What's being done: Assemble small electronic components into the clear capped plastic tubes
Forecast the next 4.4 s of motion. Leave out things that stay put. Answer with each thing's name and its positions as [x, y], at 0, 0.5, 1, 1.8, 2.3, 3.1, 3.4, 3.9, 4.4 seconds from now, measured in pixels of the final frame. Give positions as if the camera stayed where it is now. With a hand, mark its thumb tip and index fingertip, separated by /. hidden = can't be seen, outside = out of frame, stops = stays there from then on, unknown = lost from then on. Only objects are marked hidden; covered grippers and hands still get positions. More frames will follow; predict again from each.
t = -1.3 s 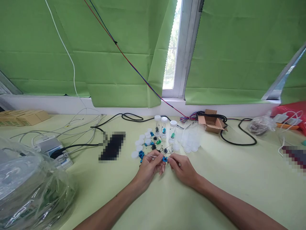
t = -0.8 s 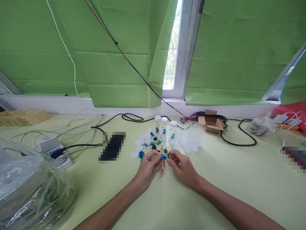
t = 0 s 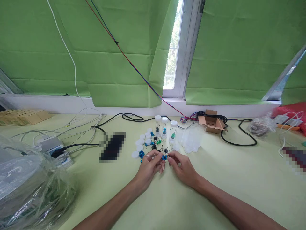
right hand: [169, 158]/[167, 160] [170, 156]/[169, 164] [168, 160]/[167, 156] [171, 155]/[173, 168] [167, 161]/[166, 158] [170, 156]/[174, 168] [168, 160]/[167, 155] [168, 158]/[166, 160] [170, 156]/[173, 169]

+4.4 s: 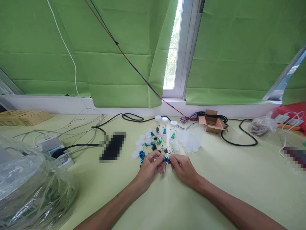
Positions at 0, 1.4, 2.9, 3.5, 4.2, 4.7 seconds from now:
right hand: [171, 156]/[174, 169] [170, 157]/[169, 164] [168, 158]/[167, 160] [168, 160]/[166, 161] [170, 156]/[169, 163] [169, 159]/[166, 159]

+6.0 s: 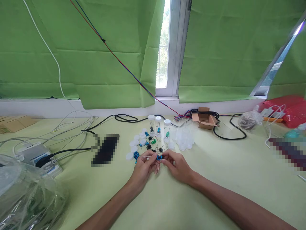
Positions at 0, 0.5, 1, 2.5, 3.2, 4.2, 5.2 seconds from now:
left hand: [158, 153]/[157, 159] [160, 155]/[158, 161] [158, 153]/[157, 158] [161, 156]/[159, 160] [160, 157]/[157, 158] [159, 161]/[159, 156] [160, 158]/[156, 164]
right hand: [162, 160]/[161, 159] [164, 156]/[168, 167] [161, 161]/[161, 156] [163, 161]/[162, 161] [167, 152]/[166, 151] [167, 158]/[166, 160] [168, 156]/[167, 159]

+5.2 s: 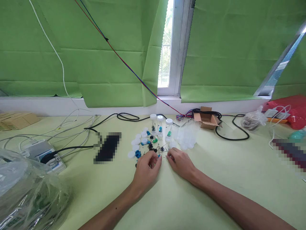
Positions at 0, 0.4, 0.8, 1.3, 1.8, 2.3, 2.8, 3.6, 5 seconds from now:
blue and black component with thin metal rod: [158, 157] [160, 161] [162, 166] [162, 171] [162, 172] [163, 173] [163, 171] [159, 177] [162, 169]
clear plastic tube: hidden hidden hidden hidden hidden hidden hidden [157, 144] [146, 150]
left hand: [161, 157]/[158, 163] [162, 157]/[160, 163] [163, 159]/[162, 163] [164, 161]/[163, 166] [164, 161]/[165, 165] [164, 161]/[166, 165] [164, 161]/[166, 163] [161, 142]/[159, 139] [151, 153]/[150, 148]
right hand: [169, 155]/[168, 158] [169, 151]/[167, 152] [169, 158]/[165, 152] [167, 165]/[161, 159] [166, 163]/[162, 159] [166, 162]/[162, 160] [166, 161]/[163, 159] [162, 167]/[160, 167] [163, 158]/[161, 152]

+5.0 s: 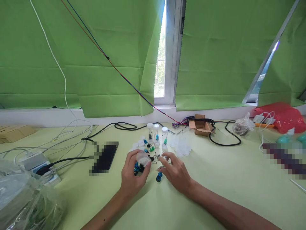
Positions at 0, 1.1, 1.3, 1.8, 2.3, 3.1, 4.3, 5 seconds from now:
blue and black component with thin metal rod: [159, 177] [158, 143] [156, 146] [153, 150] [152, 153] [151, 158] [151, 161] [151, 163]
clear plastic tube: [143, 158] [148, 162] [148, 163] [146, 163] [147, 163] [147, 164] stops
left hand: [148, 161]/[147, 157] [154, 164]/[150, 159] stops
right hand: [160, 167]/[158, 160] [158, 132]/[158, 129] [155, 136]/[155, 133] [154, 141]/[154, 138] [155, 140]/[157, 143] [155, 144]/[158, 144] [158, 143]/[163, 146] [158, 147]/[164, 149]

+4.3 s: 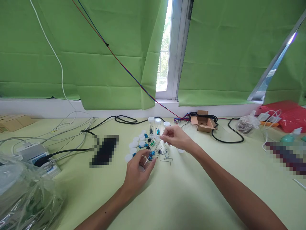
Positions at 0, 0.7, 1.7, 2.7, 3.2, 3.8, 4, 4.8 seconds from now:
blue and black component with thin metal rod: [151, 155] [151, 157] [152, 165] [151, 169] [151, 164] [152, 155] [153, 156] [153, 158]
clear plastic tube: [148, 159] [148, 160] [151, 166] [151, 169] [150, 164] [151, 159] stops
left hand: [154, 159]/[151, 153] [155, 159]/[151, 154] [156, 167]/[155, 159] [157, 170]/[156, 162] [157, 163]/[155, 156] [155, 156]/[151, 152] [156, 157]/[153, 153] [158, 161]/[154, 153]
right hand: [159, 138]/[165, 141] [159, 141]/[165, 144] [168, 154]/[164, 154] [166, 161]/[169, 159] [159, 149]/[163, 152] [159, 146]/[161, 149] [159, 147]/[160, 150] [166, 151]/[165, 151]

